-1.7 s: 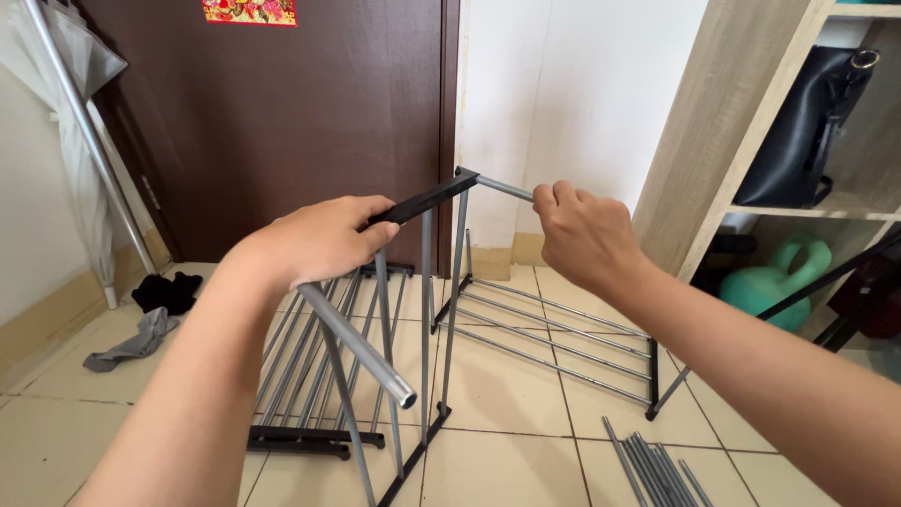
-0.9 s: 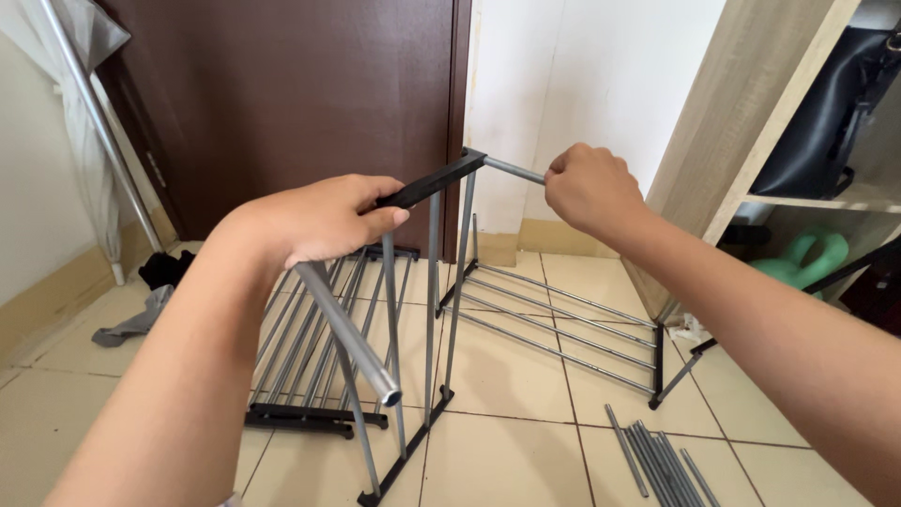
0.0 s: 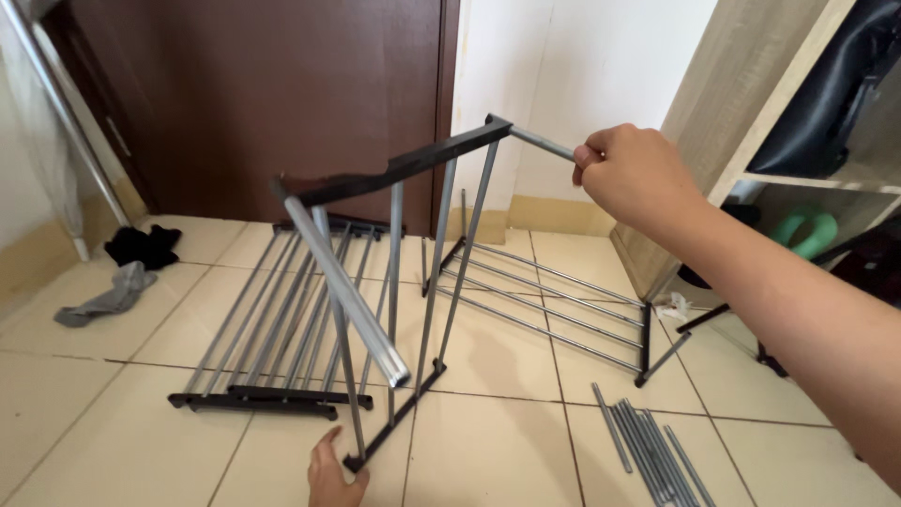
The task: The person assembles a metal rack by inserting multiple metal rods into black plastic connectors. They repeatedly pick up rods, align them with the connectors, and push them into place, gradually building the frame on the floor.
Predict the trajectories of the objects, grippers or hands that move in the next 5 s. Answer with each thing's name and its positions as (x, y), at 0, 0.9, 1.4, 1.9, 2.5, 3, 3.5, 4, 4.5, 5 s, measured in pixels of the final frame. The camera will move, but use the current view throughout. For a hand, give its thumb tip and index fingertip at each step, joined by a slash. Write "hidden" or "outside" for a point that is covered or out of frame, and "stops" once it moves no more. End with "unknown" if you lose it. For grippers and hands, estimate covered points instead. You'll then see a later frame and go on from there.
metal rack shelf panel with black end connectors: (394, 282) (415, 256) (326, 390) (317, 354) (391, 306) (427, 308) (431, 310) (429, 299) (422, 297) (420, 299)
left hand: (366, 467)/(335, 424) (300, 372)/(295, 368) (69, 356)/(178, 260) (167, 140)/(205, 147) (350, 120)/(378, 115) (427, 161)/(455, 150) (385, 182)/(380, 128) (383, 208)/(369, 170) (398, 207)/(385, 170) (380, 187)/(403, 175)
right hand: (584, 157)/(583, 189) (635, 180)/(647, 197) (578, 382)/(592, 403) (540, 427)/(553, 449) (510, 475)/(505, 472) (510, 489)/(500, 481) (664, 467)/(667, 456) (621, 481)/(641, 465) (635, 492)/(643, 468) (630, 462)/(628, 447)

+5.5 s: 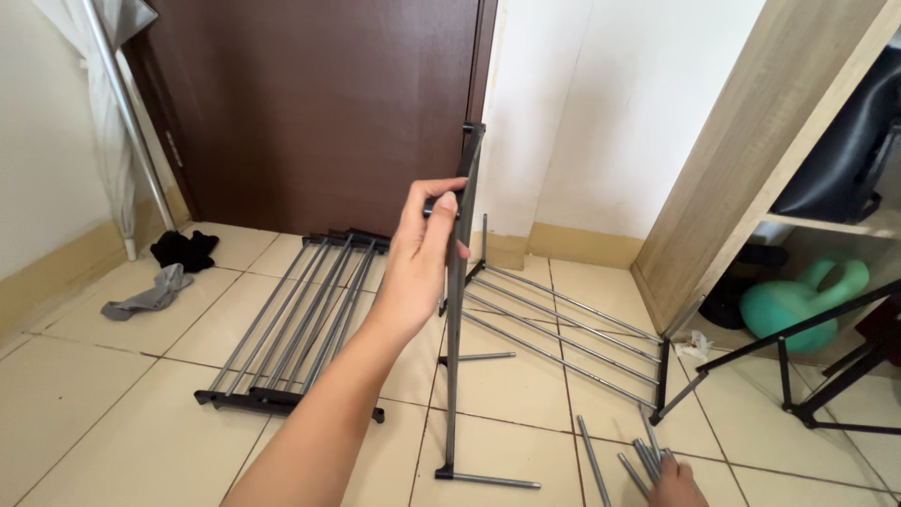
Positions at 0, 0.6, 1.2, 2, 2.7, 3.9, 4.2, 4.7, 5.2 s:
short gray metal rod: (659, 453) (579, 212) (564, 228) (612, 204) (574, 215) (580, 225) (581, 225) (568, 233) (558, 233)
left hand: (450, 196)/(464, 187) (452, 191)/(471, 185) (451, 192)/(470, 185) (456, 193)/(473, 185) (458, 195)/(475, 187) (464, 199)/(479, 191) stops
right hand: (646, 442)/(653, 432) (597, 224)/(588, 207) (588, 242)/(573, 224) (597, 210)/(588, 203) (577, 211)/(563, 211) (650, 217)/(628, 222) (602, 231)/(617, 223) (575, 230)/(563, 237) (556, 229)/(559, 248)

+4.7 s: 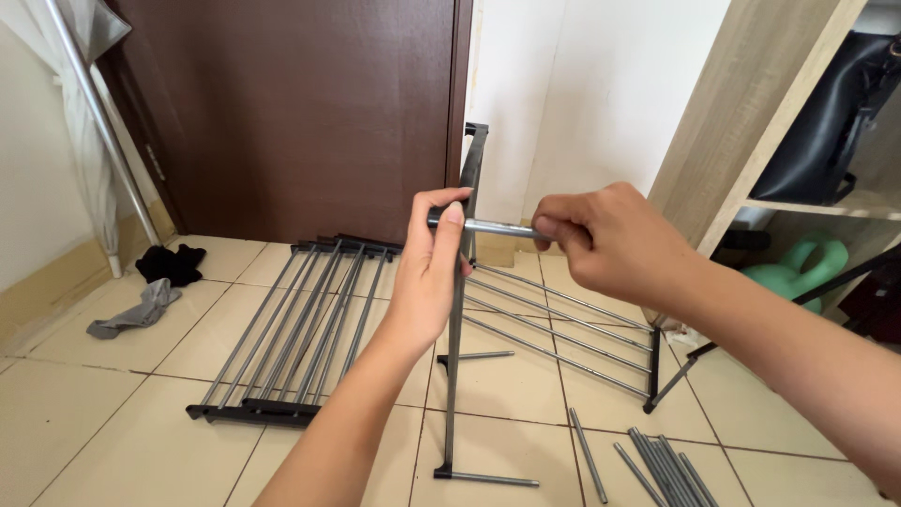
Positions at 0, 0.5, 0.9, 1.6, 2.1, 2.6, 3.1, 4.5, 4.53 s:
right hand: (554, 231)/(544, 239) (537, 230)/(541, 249) (557, 234)/(547, 238) (564, 239)/(542, 232) (539, 221)/(537, 229) (521, 222)/(531, 251) (556, 238)/(536, 234) stops

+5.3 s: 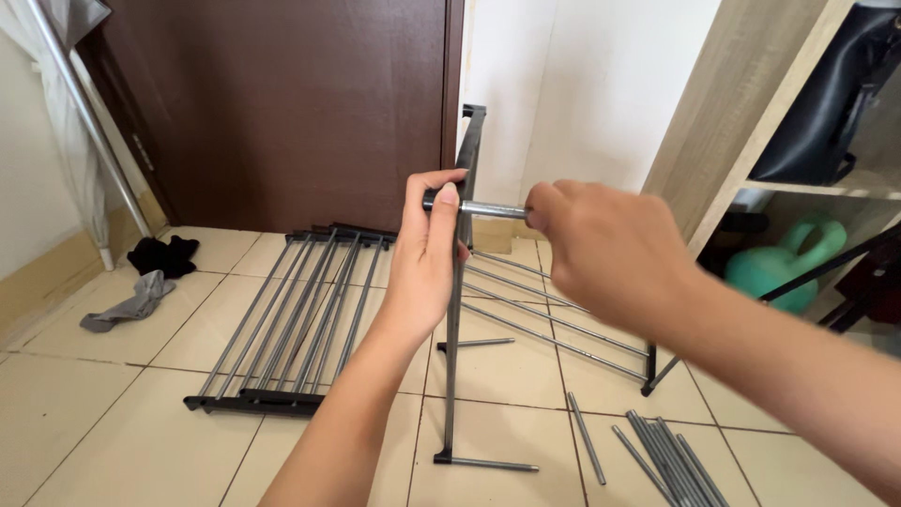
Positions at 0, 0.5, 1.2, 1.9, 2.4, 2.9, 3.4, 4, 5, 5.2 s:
right hand: (549, 215)/(545, 223) (540, 211)/(559, 242) (549, 213)/(546, 231) (570, 225)/(544, 220) (549, 201)/(541, 219) (543, 207)/(545, 237) (576, 218)/(549, 213) (545, 207)/(545, 228) (553, 224)/(532, 205) (558, 222)/(530, 213)

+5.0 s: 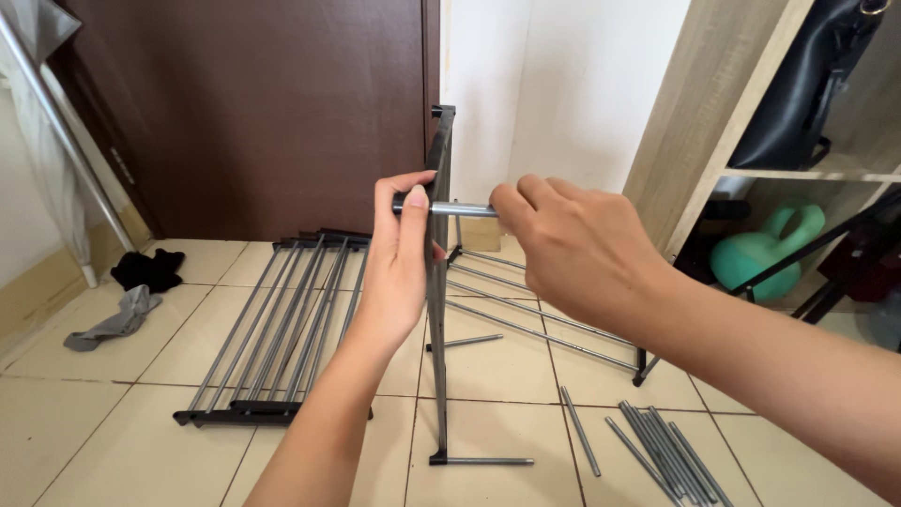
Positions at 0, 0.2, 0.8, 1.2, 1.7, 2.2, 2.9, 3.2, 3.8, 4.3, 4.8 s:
short gray metal rod: (517, 213) (520, 212) (514, 203) (514, 204) (507, 197) (509, 191) (506, 190) (515, 196) (516, 193) (519, 192) (517, 204)
right hand: (534, 226)/(513, 208) (540, 224)/(512, 215) (514, 200)/(511, 211) (531, 208)/(520, 220) (519, 200)/(507, 200) (518, 187)/(515, 210) (529, 196)/(515, 205) (513, 195)/(520, 217) (533, 194)/(529, 203) (526, 189)/(531, 208) (524, 194)/(534, 219)

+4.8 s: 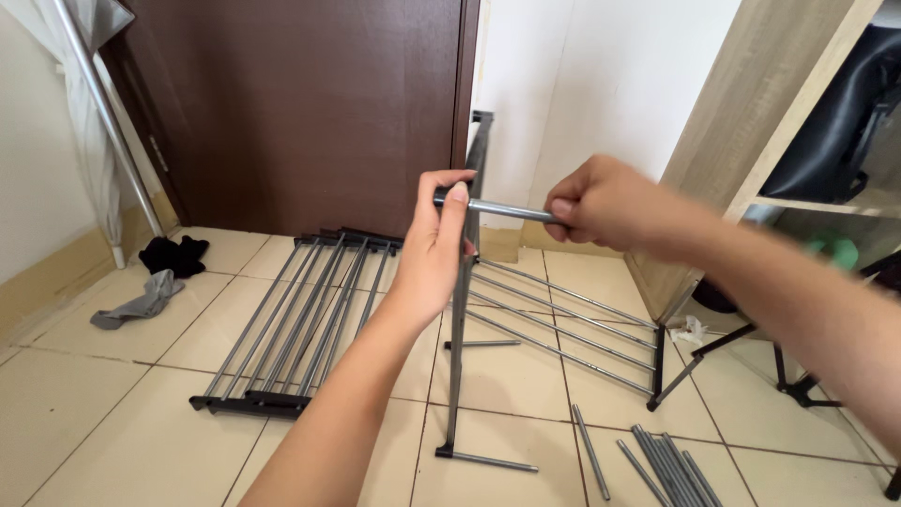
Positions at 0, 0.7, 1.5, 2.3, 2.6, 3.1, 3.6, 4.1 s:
left hand: (461, 186)/(474, 179) (455, 191)/(466, 182) (446, 188)/(461, 179) stops
right hand: (558, 209)/(566, 234) (563, 214)/(556, 223) (578, 224)/(558, 221) (574, 224)/(554, 222) (552, 221)/(564, 244) (578, 226)/(556, 219) (552, 221)/(567, 244) (583, 230)/(561, 226)

